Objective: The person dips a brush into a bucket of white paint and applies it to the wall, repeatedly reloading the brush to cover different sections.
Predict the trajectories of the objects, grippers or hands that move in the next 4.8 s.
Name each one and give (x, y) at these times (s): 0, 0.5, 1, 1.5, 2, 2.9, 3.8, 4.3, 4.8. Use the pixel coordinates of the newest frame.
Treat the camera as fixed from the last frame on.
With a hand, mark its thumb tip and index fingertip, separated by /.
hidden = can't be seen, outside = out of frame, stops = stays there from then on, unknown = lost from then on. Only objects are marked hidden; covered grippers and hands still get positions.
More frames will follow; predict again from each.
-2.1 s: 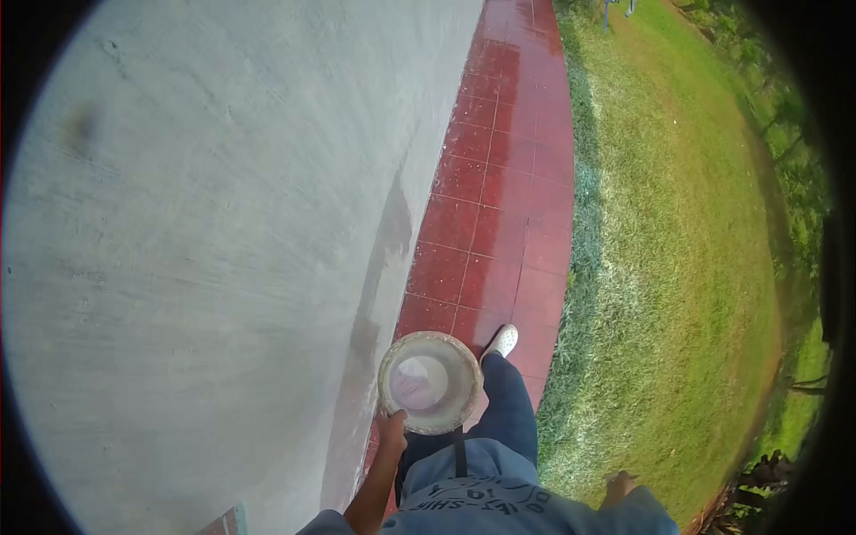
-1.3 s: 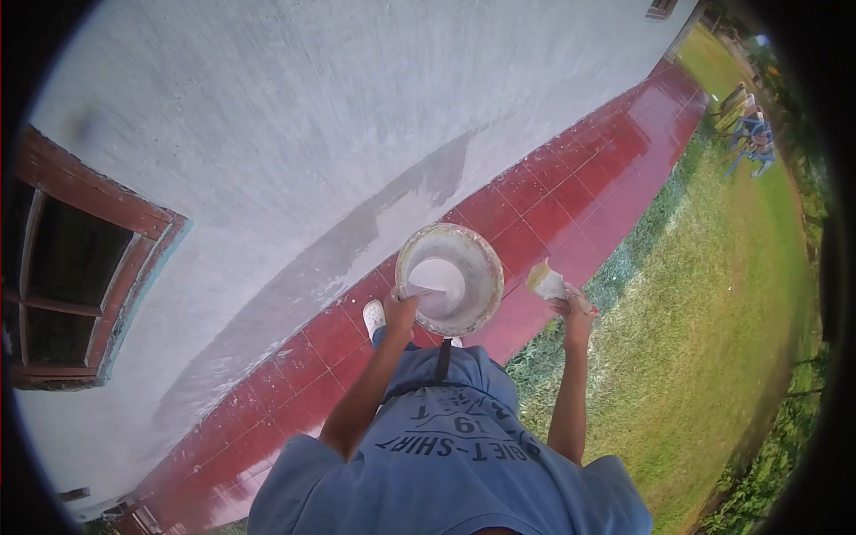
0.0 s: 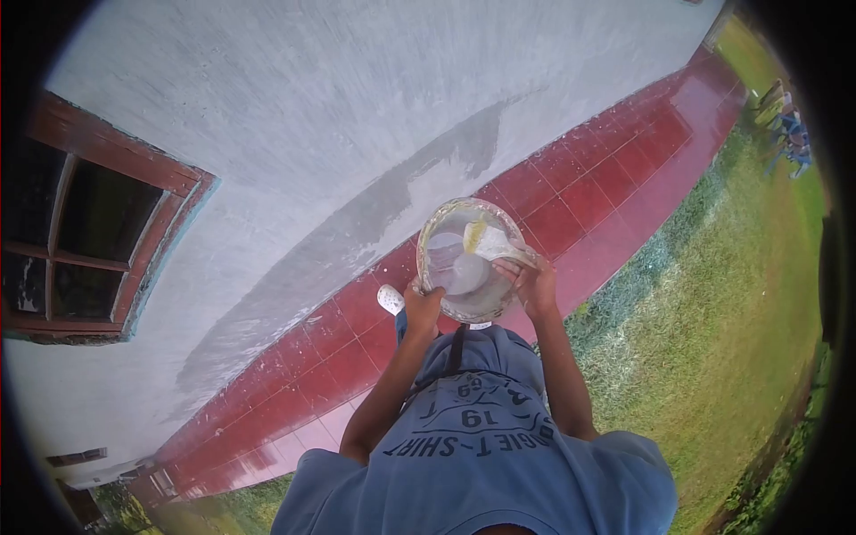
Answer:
paint-stained plastic bucket: (469, 261) (418, 242) (408, 240) (404, 263) (396, 268) (393, 270) (392, 270) stops
white paintbrush with yellow bristles: (492, 245) (499, 235) (485, 226) (471, 170) (469, 205) (471, 174) (472, 159) (472, 184) (478, 178)
left hand: (443, 290)/(436, 273) (392, 265)/(386, 254) (377, 247)/(376, 238) (389, 260)/(376, 256) (381, 265)/(370, 258) (379, 267)/(370, 263) (377, 264)/(367, 261) (368, 273)/(372, 271) (370, 272)/(370, 268)
right hand: (534, 250)/(513, 242) (528, 248)/(518, 244) (489, 244)/(487, 241) (472, 180)/(472, 181) (471, 210)/(470, 213) (476, 183)/(475, 186) (482, 170)/(477, 173) (474, 190)/(475, 195) (483, 183)/(484, 188)

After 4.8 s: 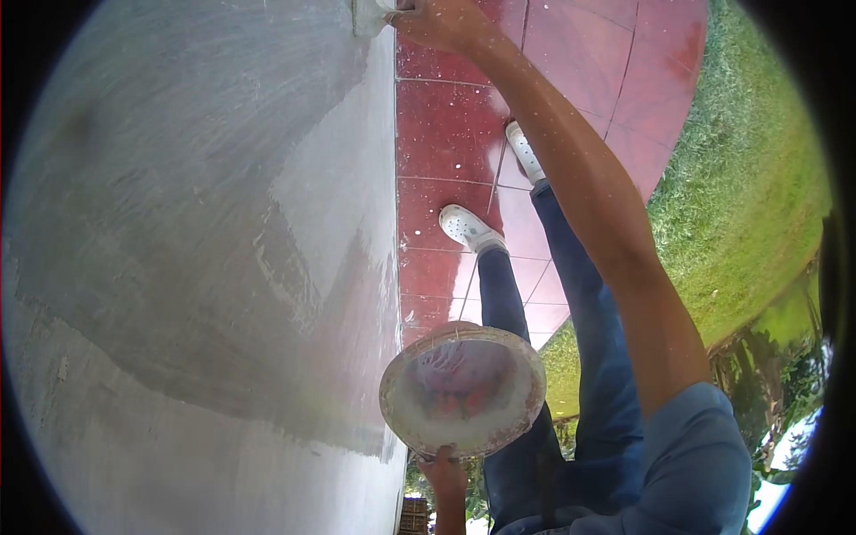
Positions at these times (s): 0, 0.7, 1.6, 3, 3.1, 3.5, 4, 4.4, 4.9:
paint-stained plastic bucket: (463, 391) (462, 389) (462, 384) (456, 389) (456, 385) (474, 337) (549, 294) (552, 285) (480, 292)
white paintbrush with yellow bristles: (373, 13) (288, 172) (334, 165) (356, 229) (417, 195) (529, 355) (548, 262) (545, 290) (516, 253)
left hand: (452, 450)/(444, 440) (456, 449)/(425, 432) (460, 441)/(440, 428) (444, 444)/(433, 430) (443, 442)/(433, 427) (463, 388)/(438, 372) (534, 359)/(499, 336) (533, 348)/(508, 332) (472, 350)/(454, 332)
right hand: (407, 14)/(419, 17) (384, 177)/(355, 166) (373, 172)/(369, 177) (398, 241)/(399, 238) (446, 212)/(449, 205) (561, 365)/(559, 348) (568, 290)/(575, 281) (578, 327)/(581, 303) (564, 281)/(548, 275)

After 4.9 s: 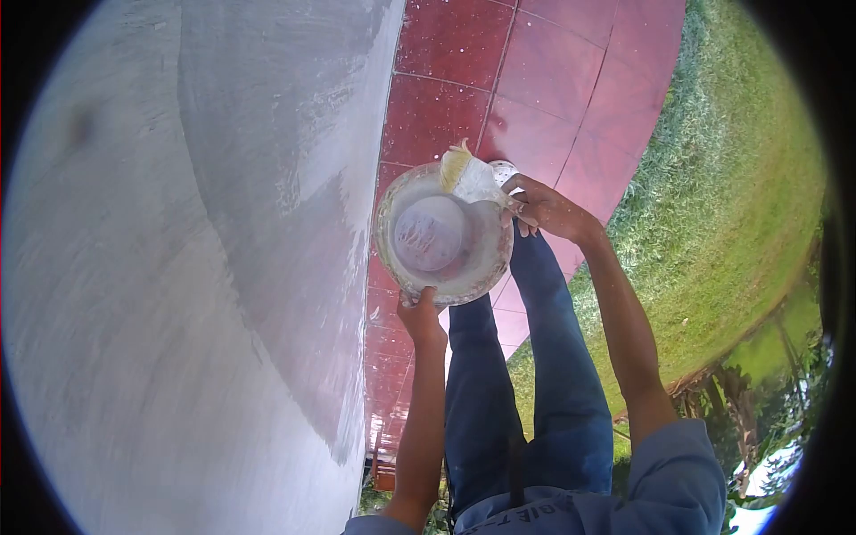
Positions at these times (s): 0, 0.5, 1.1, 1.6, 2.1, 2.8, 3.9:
paint-stained plastic bucket: (444, 234) (409, 284) (417, 282) (412, 287) (415, 301) stops
white paintbrush with yellow bristles: (475, 181) (333, 194) (365, 137) (374, 150) (319, 250) (298, 250) (386, 98)
left hand: (434, 287)/(418, 274) (406, 329)/(397, 321) (412, 331)/(401, 324) (407, 334)/(396, 327) (410, 342)/(403, 335) (414, 348)/(402, 338) (420, 363)/(408, 352)
right hand: (516, 205)/(503, 204) (375, 216)/(375, 204) (381, 155)/(391, 157) (393, 161)/(396, 166) (361, 248)/(365, 245) (351, 246)/(365, 237) (400, 113)/(415, 122)

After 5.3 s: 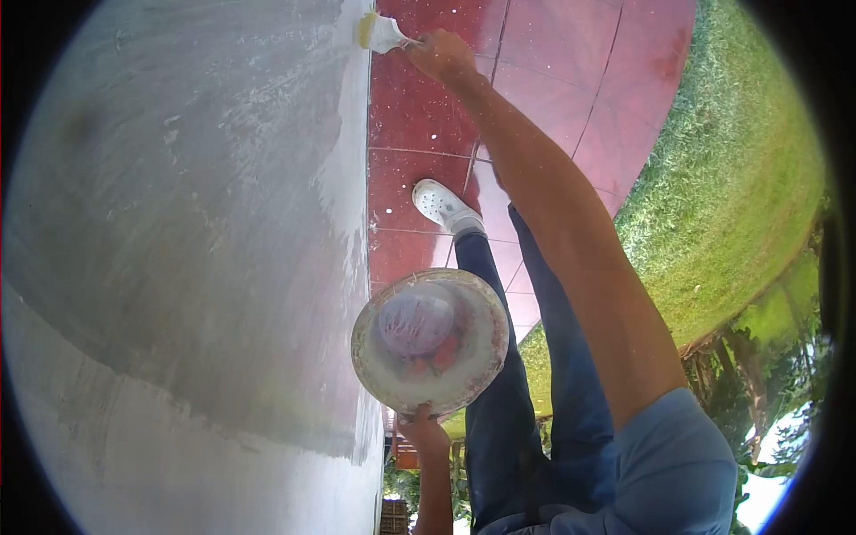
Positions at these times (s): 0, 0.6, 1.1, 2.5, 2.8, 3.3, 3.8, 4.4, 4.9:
paint-stained plastic bucket: (429, 340) (432, 342) (435, 344) (435, 349) (434, 346) (433, 344) (434, 350) (440, 387) outside
white paintbrush with yellow bristles: (384, 33) (290, 150) (260, 72) (316, 120) (188, 92) (302, 34) (435, 94) (692, 339) (668, 398)
left hand: (431, 406)/(409, 397) (431, 409)/(416, 397) (434, 410)/(416, 403) (434, 417)/(428, 404) (437, 416)/(430, 403) (435, 409)/(421, 400) (445, 411)/(430, 402) (438, 410)/(431, 388) outside
right hand: (399, 40)/(419, 46) (338, 119)/(335, 102) (321, 145)/(310, 92) (362, 142)/(386, 161) (281, 62)/(311, 112) (391, 29)/(389, 30) (458, 104)/(473, 126) (682, 337)/(686, 326) (616, 417)/(621, 411)

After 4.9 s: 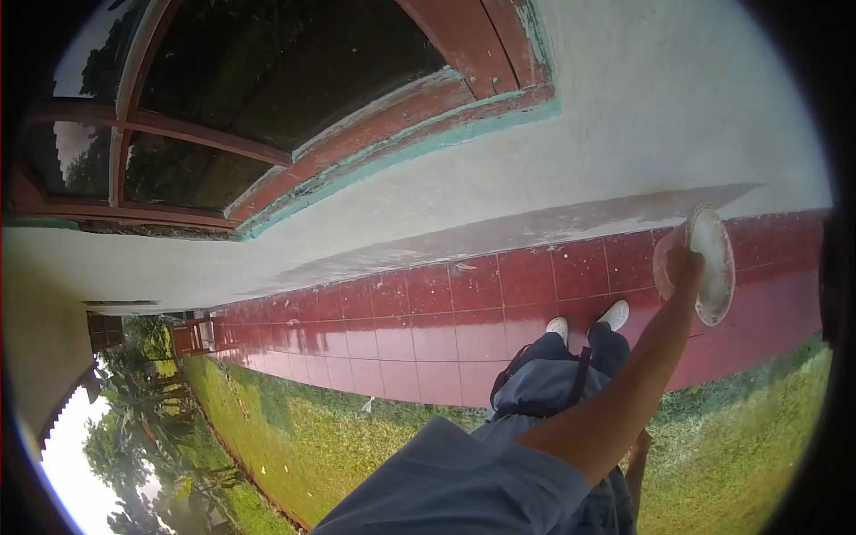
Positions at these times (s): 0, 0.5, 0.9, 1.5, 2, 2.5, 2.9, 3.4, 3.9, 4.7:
paint-stained plastic bucket: (698, 265) (619, 288) (592, 317) (704, 326) (762, 351) (777, 369) (773, 354) (753, 326) (727, 295) (744, 272)
white paintbrush with yellow bristles: (652, 428) (652, 419) (670, 427) (748, 350) (758, 343) (767, 334) (763, 361) (799, 340) (776, 369) (795, 217)
left hand: (691, 255)/(684, 250) (594, 281)/(585, 276) (558, 321)/(553, 317) (677, 347)/(663, 336) (741, 373)/(736, 347) (757, 394)/(757, 369) (751, 380)/(751, 367) (733, 349)/(731, 334) (714, 309)/(704, 285) (751, 276)/(740, 263)
right hand: (637, 404)/(633, 410) (655, 427)/(642, 438) (665, 441)/(653, 446) (762, 373)/(754, 368) (770, 348)/(763, 344) (770, 334)/(768, 330) (769, 369)/(768, 355) (800, 369)/(797, 358) (772, 387)/(769, 382) (795, 226)/(794, 221)

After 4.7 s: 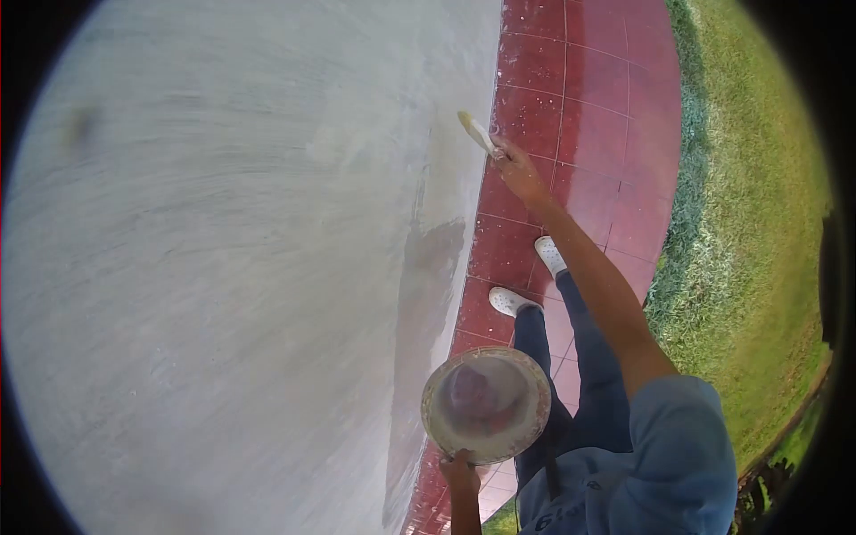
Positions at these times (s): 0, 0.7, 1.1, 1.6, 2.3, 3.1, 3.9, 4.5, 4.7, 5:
white paintbrush with yellow bristles: (479, 135) (455, 251) (442, 310) (486, 97) hidden hidden (488, 96) (456, 228) (474, 136) (445, 223)
right hand: (495, 152)/(487, 139) (501, 77)/(491, 70) (465, 309)/(445, 308) (486, 95)/(485, 79) unknown

